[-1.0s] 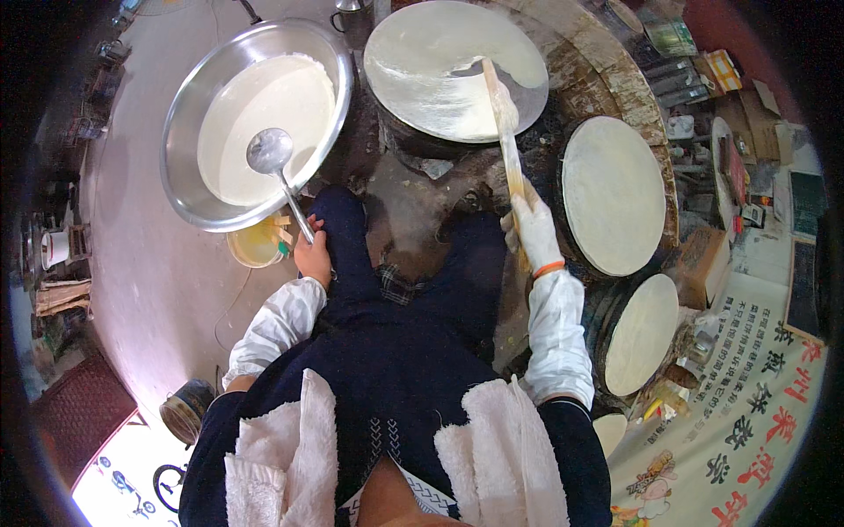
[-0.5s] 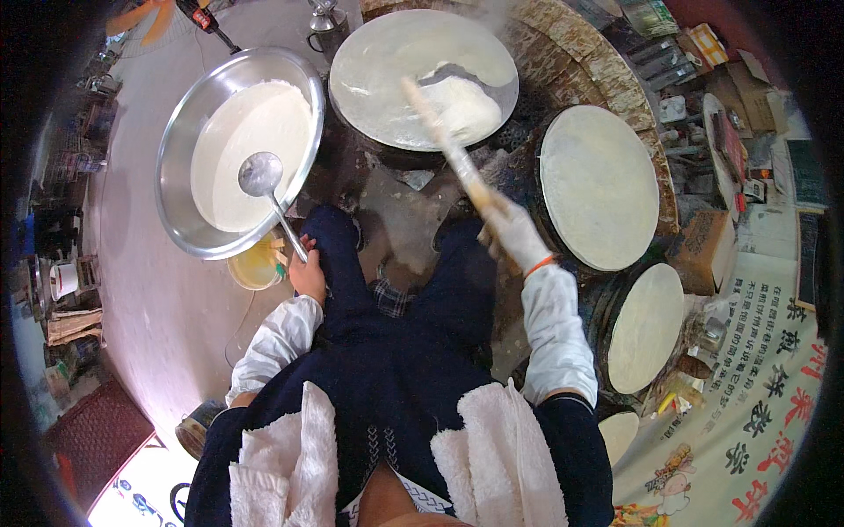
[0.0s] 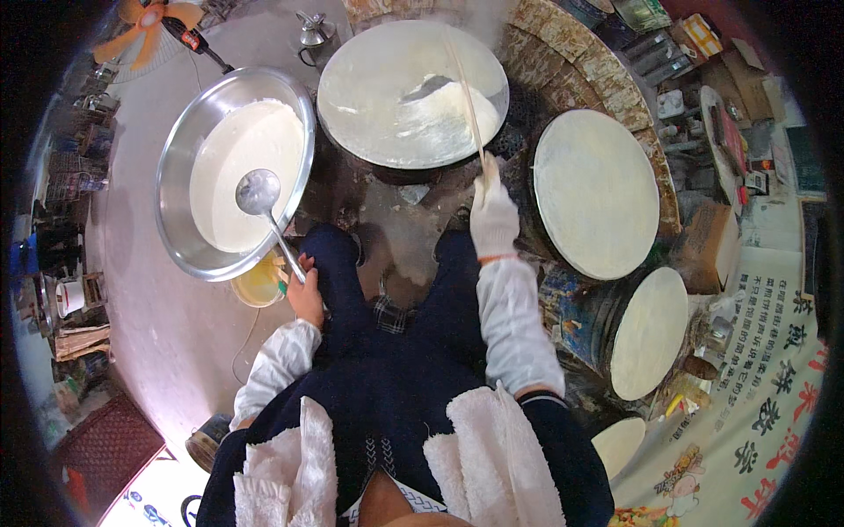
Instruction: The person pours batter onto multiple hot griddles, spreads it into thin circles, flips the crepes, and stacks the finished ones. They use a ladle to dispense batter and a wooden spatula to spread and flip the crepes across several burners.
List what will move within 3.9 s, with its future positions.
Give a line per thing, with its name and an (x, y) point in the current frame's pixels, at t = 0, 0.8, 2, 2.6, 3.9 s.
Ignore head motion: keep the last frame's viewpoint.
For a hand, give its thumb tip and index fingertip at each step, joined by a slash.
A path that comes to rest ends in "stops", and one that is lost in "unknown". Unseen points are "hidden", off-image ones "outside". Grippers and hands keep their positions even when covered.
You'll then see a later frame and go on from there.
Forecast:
metal ladle: (269, 217) (383, 131) (357, 100) (320, 99) (486, 310)
long wooden spatula: (473, 125) (500, 100) (452, 130) (467, 98) (446, 364)
left hand: (310, 269)/(306, 257) (372, 179)/(386, 175) (358, 136)/(369, 132) (305, 149)/(333, 137) (443, 318)/(460, 324)
right hand: (479, 181)/(490, 158) (488, 148)/(492, 139) (471, 170)/(470, 149) (460, 166)/(467, 149) (460, 396)/(430, 397)

